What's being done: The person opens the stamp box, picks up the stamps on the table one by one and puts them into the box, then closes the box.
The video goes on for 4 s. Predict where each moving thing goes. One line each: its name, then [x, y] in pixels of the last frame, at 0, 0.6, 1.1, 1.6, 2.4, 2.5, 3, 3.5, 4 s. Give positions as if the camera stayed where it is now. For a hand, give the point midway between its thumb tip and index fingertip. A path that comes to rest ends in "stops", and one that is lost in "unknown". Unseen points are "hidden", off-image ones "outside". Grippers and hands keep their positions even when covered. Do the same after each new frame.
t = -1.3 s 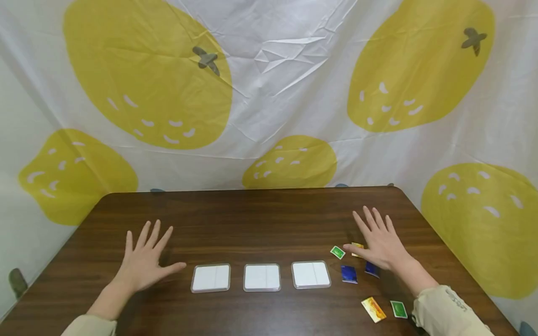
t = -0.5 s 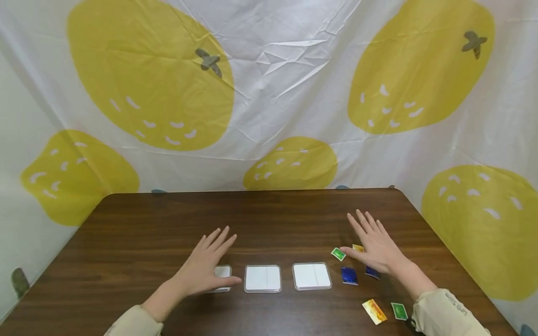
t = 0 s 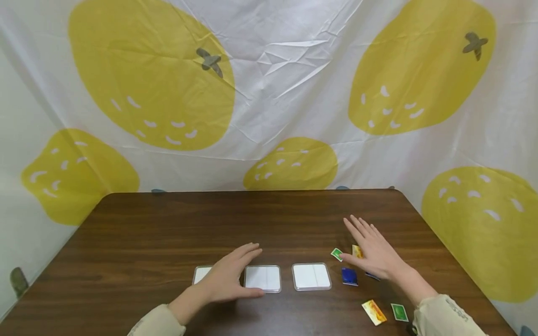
clear plastic box lid: [312, 276] [312, 276] [312, 276] [312, 276] [312, 275] [312, 276] [312, 275] [316, 263] [309, 246]
left hand: [267, 263] [284, 267] [291, 267] [296, 271] stops
right hand: [341, 232] [337, 238] [324, 260] [321, 268] [320, 272] [320, 271] [319, 271] [324, 259] [318, 243]

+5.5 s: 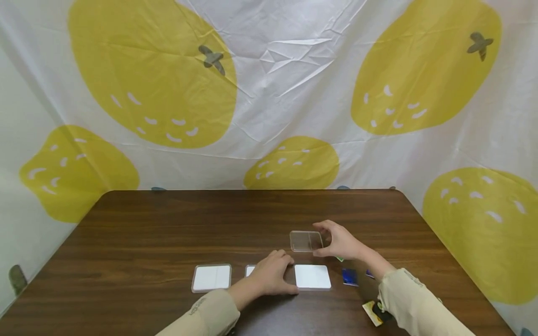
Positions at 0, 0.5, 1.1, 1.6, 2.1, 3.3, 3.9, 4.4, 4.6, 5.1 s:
clear plastic box lid: [250, 271] [250, 271] [250, 271] [250, 271] [263, 278] [264, 279] [264, 277] [269, 257] [269, 250] [265, 242]
left hand: [297, 271] [276, 271] [257, 271] [251, 275] stops
right hand: [314, 235] [308, 246] [294, 260] [284, 264] [279, 268] [277, 272] [278, 271] [282, 253] [282, 245] [278, 237]

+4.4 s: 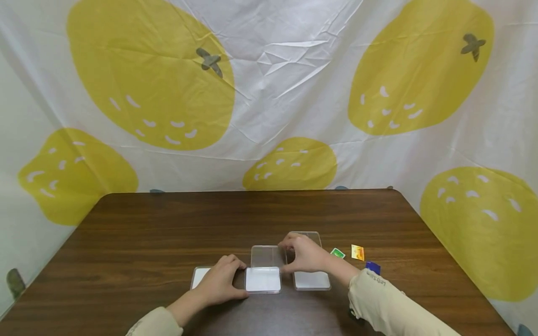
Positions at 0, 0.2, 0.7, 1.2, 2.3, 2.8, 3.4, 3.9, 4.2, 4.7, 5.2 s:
clear plastic box lid: [268, 258] [269, 250] [264, 243] stops
clear plastic box lid: [199, 274] [199, 274] [199, 274] [199, 274] [199, 274] [199, 274] [199, 274] [211, 280] stops
right hand: [282, 253] [281, 246] [277, 238] [274, 237] [271, 241] [264, 253] [239, 271] [232, 274] stops

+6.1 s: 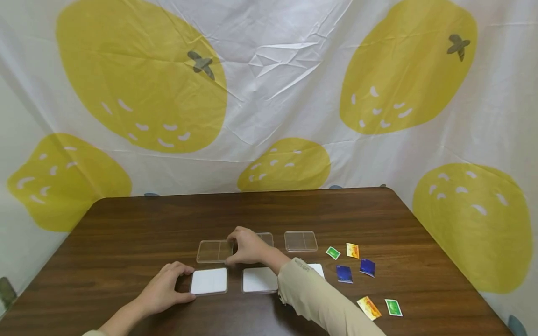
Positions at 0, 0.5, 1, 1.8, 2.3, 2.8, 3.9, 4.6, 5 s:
left hand: [203, 278] [204, 277] [205, 277] [204, 277] [206, 273] [242, 260] [292, 265] [295, 270] [295, 272]
right hand: [233, 247] [230, 244] [231, 241] [236, 241] [271, 250] [311, 253] [326, 248] [334, 242] [331, 241]

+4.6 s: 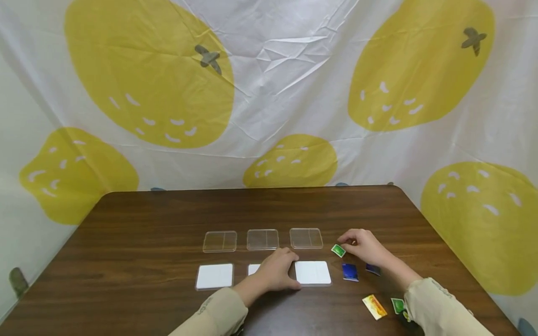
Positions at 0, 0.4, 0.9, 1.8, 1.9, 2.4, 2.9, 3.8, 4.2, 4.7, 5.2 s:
green postage stamp: [338, 250] [338, 250] [338, 250] [339, 250] [339, 250] [339, 251] [338, 250] [327, 268] [321, 270] stops
right hand: [339, 239] [336, 239] [337, 242] [337, 242] [337, 242] [338, 240] [340, 241] [331, 257] [325, 259] stops

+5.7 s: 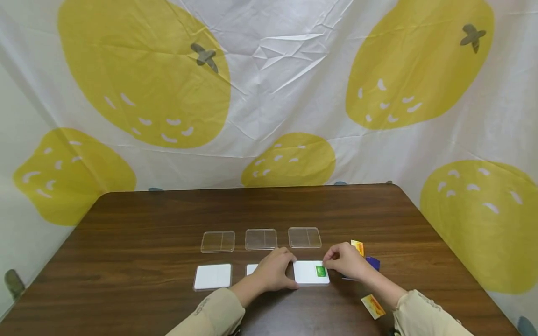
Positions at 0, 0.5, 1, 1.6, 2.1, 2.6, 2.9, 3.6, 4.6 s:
green postage stamp: [399, 304] [399, 304] [399, 304] [399, 304] [399, 304] [398, 302] [396, 299] [394, 298] [392, 296]
right hand: [324, 258] [337, 254] [358, 260] [386, 284] [396, 296] [394, 295] [393, 292] [391, 292] [390, 285]

